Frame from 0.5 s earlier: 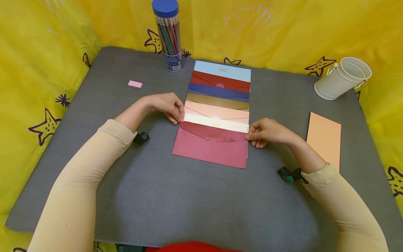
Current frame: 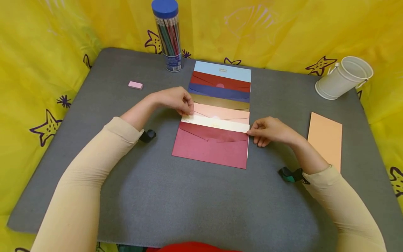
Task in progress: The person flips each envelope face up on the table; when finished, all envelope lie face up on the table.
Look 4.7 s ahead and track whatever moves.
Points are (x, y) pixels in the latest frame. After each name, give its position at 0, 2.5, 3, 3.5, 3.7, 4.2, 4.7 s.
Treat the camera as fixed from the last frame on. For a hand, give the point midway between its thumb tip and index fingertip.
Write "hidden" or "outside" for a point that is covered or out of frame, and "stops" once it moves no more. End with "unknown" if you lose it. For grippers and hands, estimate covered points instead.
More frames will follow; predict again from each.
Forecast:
peach-pink envelope: (325, 140) (324, 145) (321, 138) (319, 132) (316, 126) (304, 123) (282, 121)
left hand: (189, 113) (313, 140) unknown

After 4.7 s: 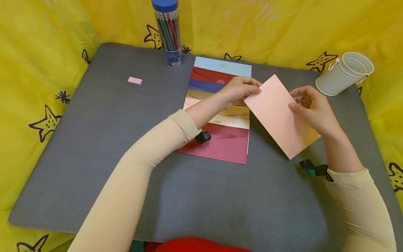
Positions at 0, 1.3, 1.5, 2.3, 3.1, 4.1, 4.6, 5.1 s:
peach-pink envelope: (283, 116) (241, 87) (238, 87) (233, 98) (225, 114) (207, 157) (209, 156) (211, 156)
left hand: (261, 89) (208, 68) (203, 71) (194, 95) (190, 96) (171, 134) stops
right hand: (290, 100) (274, 106) (271, 106) (268, 99) (261, 108) (245, 148) stops

